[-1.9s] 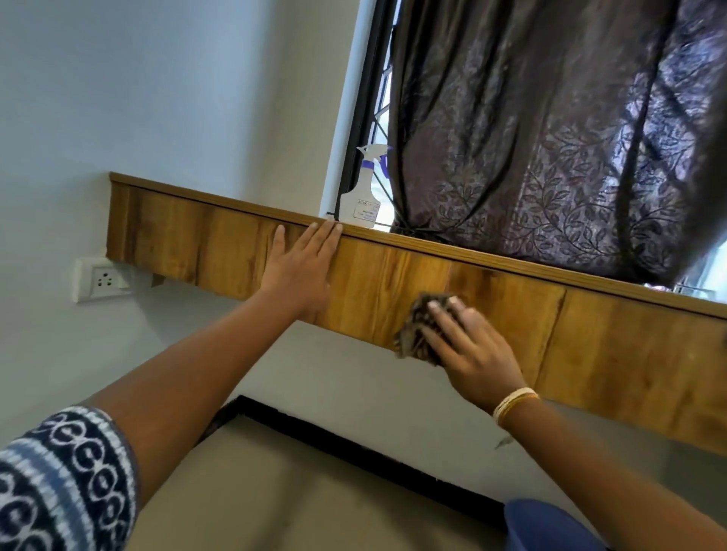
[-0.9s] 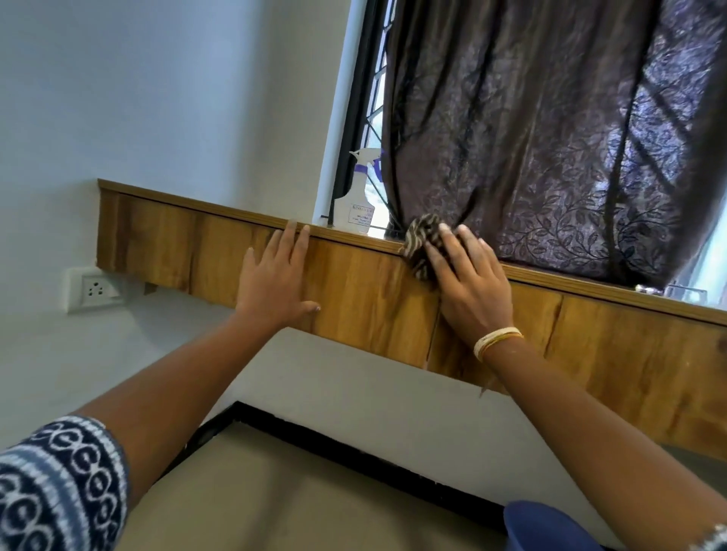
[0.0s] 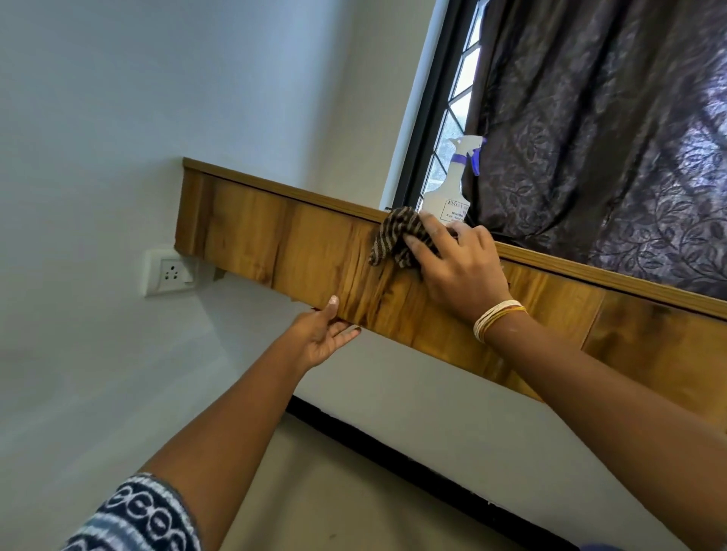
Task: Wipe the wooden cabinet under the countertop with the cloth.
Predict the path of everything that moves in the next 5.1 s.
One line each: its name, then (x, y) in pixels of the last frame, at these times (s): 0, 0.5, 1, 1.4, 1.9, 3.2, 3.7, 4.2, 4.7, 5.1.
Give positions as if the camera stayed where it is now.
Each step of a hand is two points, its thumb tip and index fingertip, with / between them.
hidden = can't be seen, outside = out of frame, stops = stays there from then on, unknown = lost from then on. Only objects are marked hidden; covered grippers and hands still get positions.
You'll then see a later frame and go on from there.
brown checked cloth: (399, 237) (408, 234) (379, 281) (370, 236) (337, 298) (250, 237) (223, 246) (187, 262) (178, 220) (177, 189)
left hand: (339, 300)/(344, 304) (338, 299)/(341, 299) (335, 303)/(338, 301) (336, 304)/(342, 303) (336, 310)/(344, 303) (207, 285)/(272, 277) (190, 282)/(235, 268) (177, 287)/(224, 264) (157, 289)/(212, 266) (157, 289)/(201, 272)
right hand: (426, 250)/(417, 230) (431, 249)/(416, 219) (401, 299)/(386, 271) (400, 238)/(387, 214) (368, 306)/(352, 287) (272, 232)/(269, 219) (240, 245)/(230, 228) (202, 265)/(195, 252) (196, 224)/(200, 219) (199, 181)/(202, 176)

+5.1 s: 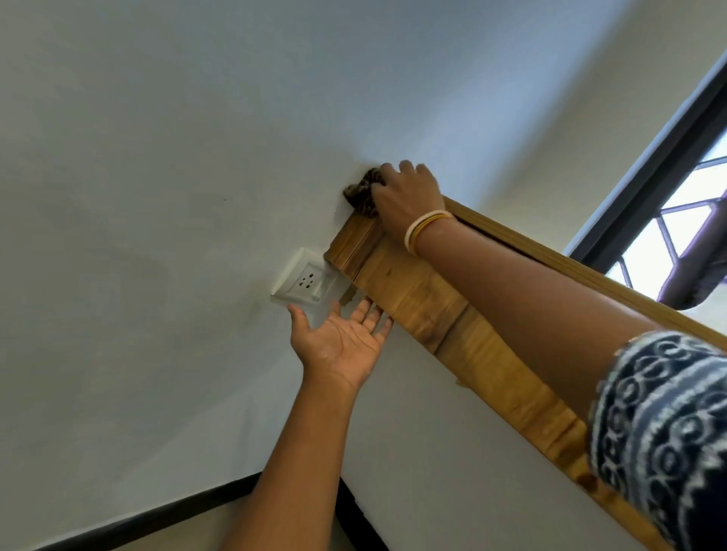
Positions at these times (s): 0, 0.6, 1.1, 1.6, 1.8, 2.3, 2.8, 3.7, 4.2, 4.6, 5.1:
brown checked cloth: (363, 194) (451, 205) (388, 166) (599, 278) outside outside hidden hidden hidden hidden outside
left hand: (301, 295)/(344, 294) (396, 291)/(381, 272) (407, 304)/(381, 268) (550, 303)/(547, 245) (700, 346)/(710, 290) outside unknown
right hand: (392, 194)/(394, 190) (473, 211)/(484, 208) (402, 178)/(409, 176) (609, 285)/(623, 282) outside outside unknown

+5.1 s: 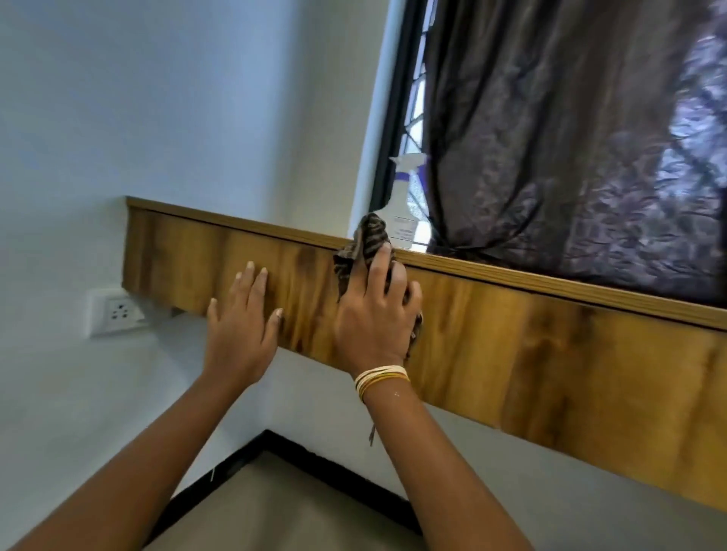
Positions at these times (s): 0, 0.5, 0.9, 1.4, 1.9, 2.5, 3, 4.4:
brown checked cloth: (366, 250) (154, 241) (123, 236) (141, 225) (167, 230) (214, 247) (282, 253) (453, 395)
left hand: (272, 308)/(258, 273) (202, 302)/(168, 290) (170, 312)/(177, 297) (129, 331)/(182, 313) (131, 328)/(187, 318) (200, 316)/(220, 310) (247, 333)/(236, 328) (417, 380)/(399, 326)
right hand: (356, 289)/(364, 260) (169, 246)/(172, 232) (135, 240)/(144, 231) (158, 242)/(160, 227) (192, 240)/(189, 228) (238, 254)/(236, 237) (307, 275)/(300, 252) (496, 403)/(474, 378)

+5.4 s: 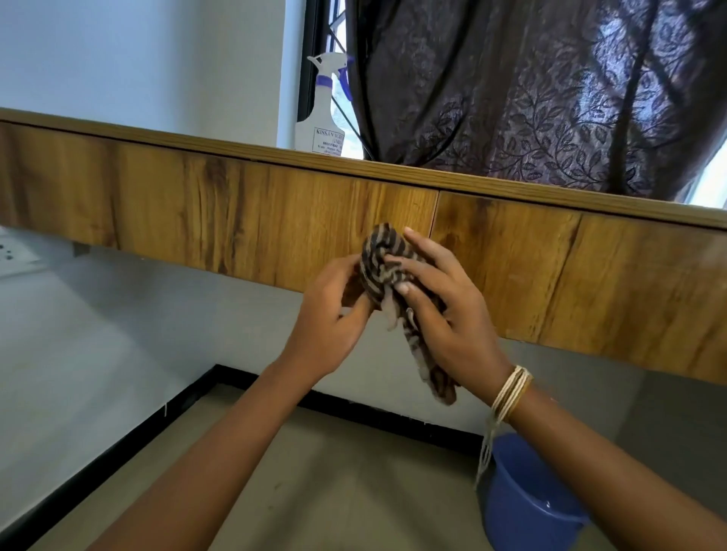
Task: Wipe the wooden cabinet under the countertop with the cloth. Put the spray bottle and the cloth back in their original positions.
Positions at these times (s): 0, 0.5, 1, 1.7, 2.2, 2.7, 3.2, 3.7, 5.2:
brown checked cloth: (395, 284) (272, 304) (119, 344) outside (63, 22) (244, 94) (286, 143) stops
white spray bottle with blue trigger: (321, 114) (321, 114) (321, 114) (321, 114) (321, 114) (321, 114) (321, 114) (327, 102) outside
left hand: (375, 283)/(383, 257) (264, 264)/(269, 266) (115, 317)/(119, 320) outside/(12, 227) outside/(73, 40) (250, 72)/(241, 95) (283, 111)/(261, 119) (315, 110)/(303, 108) unknown
right hand: (402, 278)/(388, 252) (268, 339)/(279, 302) (128, 326)/(91, 335) (55, 229)/outside outside/(67, 54) (247, 76)/(248, 98) (316, 98)/(327, 107) (319, 79)/(330, 90) outside

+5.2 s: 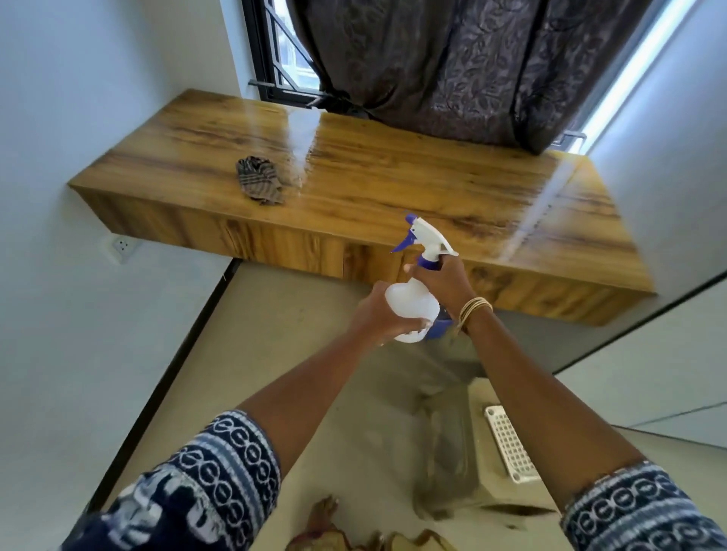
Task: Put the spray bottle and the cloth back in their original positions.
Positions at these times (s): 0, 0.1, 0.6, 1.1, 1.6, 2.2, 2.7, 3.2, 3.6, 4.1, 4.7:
brown checked cloth: (260, 180) (260, 180) (260, 180) (260, 180) (260, 180) (260, 180) (260, 180) (260, 180) (260, 181) (257, 180) (287, 239)
white spray bottle with blue trigger: (419, 286) (438, 304) (508, 373) (576, 419) (563, 416) stops
left hand: (433, 325)/(401, 291) (451, 342)/(420, 306) (499, 399)/(469, 361) (560, 418)/(538, 395) (551, 425)/(534, 405) (509, 374)/(495, 348) (357, 273)/(349, 253) (267, 215)/(259, 204) (248, 178)/(238, 172) (244, 161)/(246, 172) (271, 221)/(278, 221)
right hand: (408, 270)/(417, 268) (426, 286)/(435, 282) (510, 358)/(525, 360) (583, 401)/(591, 403) (579, 411)/(581, 407) (565, 363)/(560, 350) (424, 252)/(417, 252) (301, 193)/(302, 197) (260, 171)/(269, 158) (248, 163)/(252, 161) (282, 223)/(283, 217)

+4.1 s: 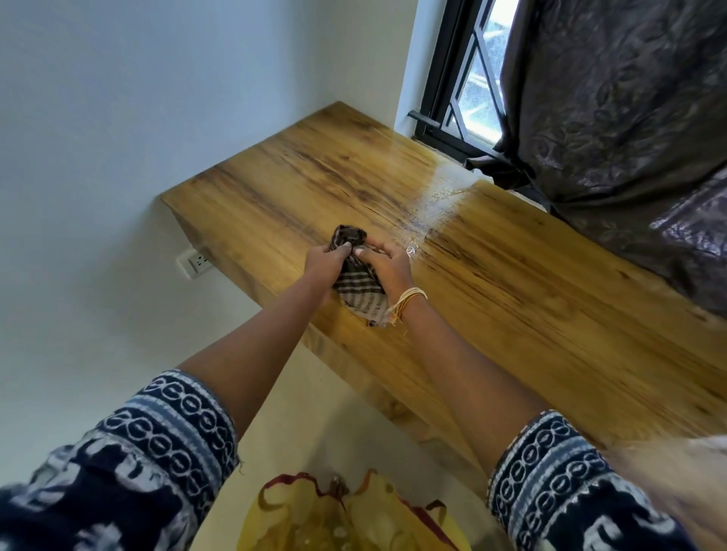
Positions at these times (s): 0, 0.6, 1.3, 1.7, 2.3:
brown checked cloth: (359, 274) (357, 411) outside outside outside
left hand: (351, 247)/(349, 258) (343, 389)/(354, 382) outside outside outside
right hand: (356, 254)/(363, 246) (356, 408)/(363, 387) outside outside outside

